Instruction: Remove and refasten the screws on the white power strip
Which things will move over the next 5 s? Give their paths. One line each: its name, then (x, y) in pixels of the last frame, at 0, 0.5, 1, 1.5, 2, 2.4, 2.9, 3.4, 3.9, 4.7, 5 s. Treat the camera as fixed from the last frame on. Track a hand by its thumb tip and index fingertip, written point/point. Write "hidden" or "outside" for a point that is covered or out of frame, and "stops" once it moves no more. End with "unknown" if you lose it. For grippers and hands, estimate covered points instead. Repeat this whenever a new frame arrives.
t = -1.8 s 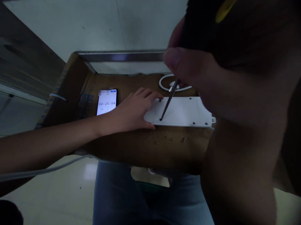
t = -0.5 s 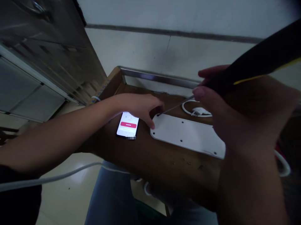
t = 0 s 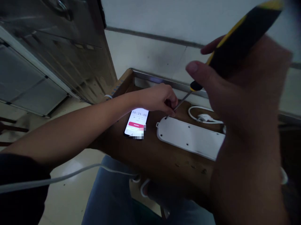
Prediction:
black and yellow screwdriver: (221, 58) (220, 64) (210, 65) (207, 65) (211, 64) (214, 62) (211, 64) (216, 66) (211, 62) (223, 62) (222, 61)
left hand: (174, 116)/(172, 115) (175, 116)/(177, 116) (169, 123)/(172, 115) (157, 131)/(163, 122) (158, 131)/(162, 120) (158, 131)/(162, 120) (158, 131)/(163, 121) (158, 131)/(164, 121) (173, 117)/(171, 115) (177, 116)/(179, 114) (179, 113)/(176, 111)
right hand: (185, 68)/(202, 52) (189, 80)/(221, 60) (193, 79)/(201, 63) (188, 81)/(188, 77) (190, 82)/(189, 78) (190, 83)/(190, 79) (187, 84)/(188, 80) (185, 80)/(201, 79) (180, 91)/(200, 74) (195, 79)/(217, 62) (189, 87)/(218, 56)

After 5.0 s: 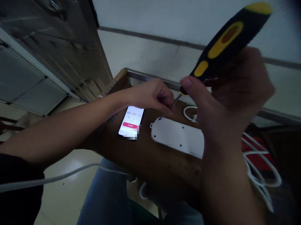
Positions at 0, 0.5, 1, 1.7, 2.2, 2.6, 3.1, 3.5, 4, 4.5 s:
black and yellow screwdriver: (209, 61) (204, 61) (204, 61) (206, 60) (208, 59) (208, 59) (204, 62) stops
left hand: (172, 114)/(169, 112) (154, 129)/(155, 122) stops
right hand: (178, 88)/(206, 56) (185, 81)/(193, 67) (184, 81)/(193, 67) (184, 82)/(195, 66) (185, 82)/(198, 66) (186, 79)/(198, 65) (185, 83)/(195, 68) (183, 83)/(195, 70) (185, 82)/(196, 68) (185, 82)/(195, 69)

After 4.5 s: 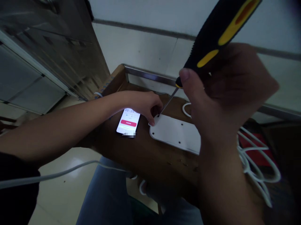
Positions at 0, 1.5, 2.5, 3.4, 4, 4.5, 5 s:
right hand: (183, 75)/(194, 61) (180, 79)/(195, 62) (184, 76)/(198, 60) (178, 80)/(197, 66) (177, 81)/(199, 66) stops

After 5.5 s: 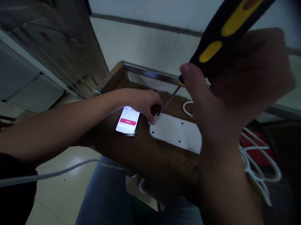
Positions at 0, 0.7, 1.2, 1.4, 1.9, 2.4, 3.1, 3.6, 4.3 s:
black and yellow screwdriver: (209, 49) (204, 48) (202, 49) (202, 49) (201, 49) (201, 49) (201, 54) (201, 54) (203, 53)
left hand: (153, 124)/(154, 117) (166, 112)/(168, 111) (168, 115)/(161, 108) (154, 124)/(158, 116) (153, 122)/(157, 116) (156, 120)/(159, 115) (162, 115)/(159, 112) (154, 125)/(157, 117) (153, 126)/(156, 117)
right hand: (183, 69)/(206, 62) (186, 72)/(193, 56) (179, 77)/(198, 44) (178, 76)/(198, 44) (181, 73)/(200, 45) (180, 77)/(199, 46) (175, 79)/(189, 59) (179, 79)/(185, 53) (179, 76)/(187, 56)

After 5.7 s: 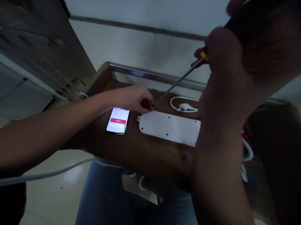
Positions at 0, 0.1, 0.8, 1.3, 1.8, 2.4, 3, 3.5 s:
black and yellow screwdriver: (212, 50) (253, 43) (216, 89) (211, 95) (204, 98) (212, 94) (211, 94) (230, 94)
small metal screw: (152, 106) (158, 107) hidden hidden hidden (161, 156) stops
left hand: (149, 112)/(150, 112) (152, 118)/(154, 120) (160, 158)/(153, 165) (159, 154)/(153, 162) (162, 159)/(155, 161) (165, 143)/(153, 140) (169, 140)/(174, 130) (176, 135)/(171, 132)
right hand: (214, 36)/(232, 5) (282, 19)/outside (215, 84)/(219, 73) (266, 89)/(215, 87) (217, 94)/(215, 65) (200, 95)/(218, 89) (197, 106)/(198, 89) unknown

